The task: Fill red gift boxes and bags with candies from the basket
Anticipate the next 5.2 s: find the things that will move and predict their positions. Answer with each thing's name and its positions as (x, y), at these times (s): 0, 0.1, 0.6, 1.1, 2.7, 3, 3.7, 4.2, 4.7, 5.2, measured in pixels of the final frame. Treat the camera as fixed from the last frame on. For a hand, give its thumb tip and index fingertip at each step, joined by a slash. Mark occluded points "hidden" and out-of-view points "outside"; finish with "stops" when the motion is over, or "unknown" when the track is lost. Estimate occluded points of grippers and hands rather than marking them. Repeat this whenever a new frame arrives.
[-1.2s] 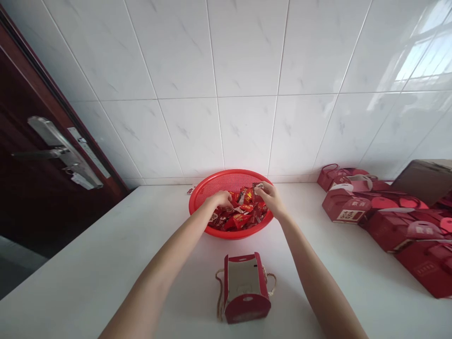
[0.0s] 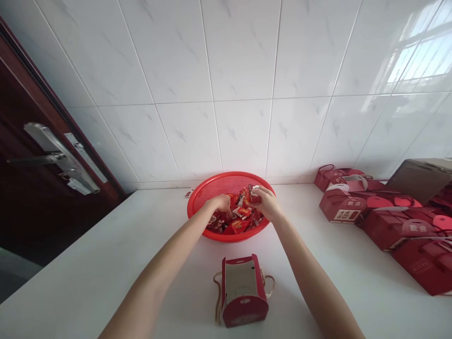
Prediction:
red gift box with rope handles: (244, 292) (244, 292) (244, 292) (244, 292) (244, 292) (244, 292) (244, 292) (244, 292) (232, 302) (237, 290)
handful of red wrapped candies: (254, 193) (253, 194) (254, 193) (252, 193) (251, 193) (251, 192) (249, 187) (243, 226) (237, 258) (234, 253)
left hand: (231, 219)/(227, 212) (233, 209)/(227, 208) (222, 212)/(217, 207) unknown
right hand: (251, 189)/(255, 192) (250, 191)/(256, 195) (251, 192)/(256, 193) (250, 193)/(253, 193) (249, 191)/(254, 192) (249, 191)/(253, 191) (248, 188)/(249, 186) (245, 236)/(244, 230) (249, 263)/(245, 265) (238, 259)/(231, 264)

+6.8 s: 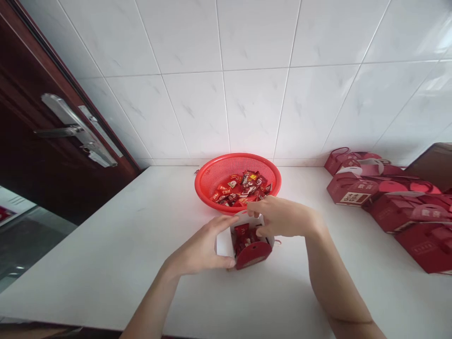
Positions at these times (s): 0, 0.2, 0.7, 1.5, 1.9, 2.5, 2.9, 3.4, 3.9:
red gift box with rope handles: (249, 245) (240, 242) (244, 246) (241, 247) stops
handful of red wrapped candies: (245, 236) (236, 235) (237, 233) hidden hidden hidden hidden hidden hidden
left hand: (232, 262)/(241, 217) (222, 256)/(238, 215) (235, 238)/(235, 217) (232, 237)/(238, 215) (236, 236)/(238, 223) (236, 240)/(236, 233) (236, 240)/(236, 233) (225, 233)/(228, 222) (239, 221)/(246, 203)
right hand: (260, 232)/(252, 223) (260, 240)/(242, 230) (251, 232)/(241, 227) (242, 250)/(251, 238) (248, 252)/(255, 245) (253, 247)/(259, 241) (254, 241)/(258, 232) (248, 243)/(244, 239) (267, 211)/(262, 202)

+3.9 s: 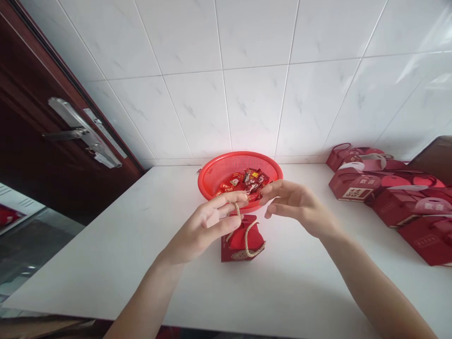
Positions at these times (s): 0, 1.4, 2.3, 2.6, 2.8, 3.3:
red gift box with rope handles: (242, 239) (240, 237) (273, 230) (272, 231) (279, 228) (359, 199)
left hand: (241, 215)/(248, 199) (236, 216)/(242, 201) (268, 222)/(265, 215) (271, 230)/(269, 223) (272, 236)/(266, 212) (194, 217)/(196, 217)
right hand: (268, 206)/(263, 198) (250, 228)/(254, 226) (266, 205)/(269, 196) (268, 220)/(260, 211) (286, 201)/(279, 199) (370, 175)/(370, 174)

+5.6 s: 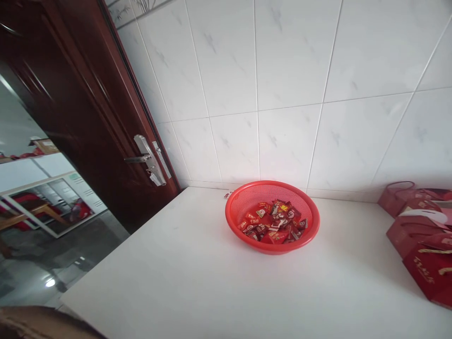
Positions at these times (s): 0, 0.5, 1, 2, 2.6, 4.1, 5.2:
red paper gift bag with window: hidden hidden (174, 241) (257, 268) (261, 259) (259, 268) (259, 268)
handful of red wrapped candies: hidden hidden hidden hidden hidden (283, 204) (286, 213)

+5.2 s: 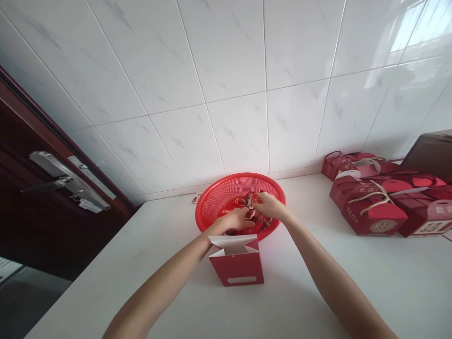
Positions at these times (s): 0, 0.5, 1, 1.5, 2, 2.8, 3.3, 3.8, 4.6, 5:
handful of red wrapped candies: (253, 204) (259, 194) (260, 194) (260, 193) (260, 195) (261, 192) (255, 191) (258, 193) stops
right hand: (251, 207)/(258, 205) (255, 185)/(257, 189) (258, 186)/(260, 189) (258, 186)/(260, 189) (259, 187)/(259, 187) (260, 185)/(258, 188) (255, 187)/(253, 190) (258, 185)/(256, 187) (253, 190)/(257, 190) (254, 188)/(258, 190)

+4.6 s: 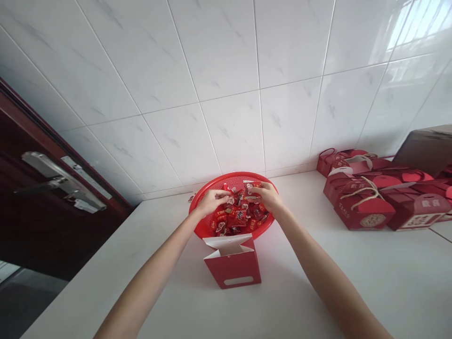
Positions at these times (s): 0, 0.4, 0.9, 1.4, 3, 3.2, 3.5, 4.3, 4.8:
left hand: (232, 199)/(232, 195) (245, 188)/(244, 184) (229, 220)/(225, 216) (225, 235)/(235, 220) (238, 221)/(245, 220) (244, 235)/(252, 228) (234, 231)/(241, 227) (239, 209)/(242, 199) (235, 198)/(234, 186)

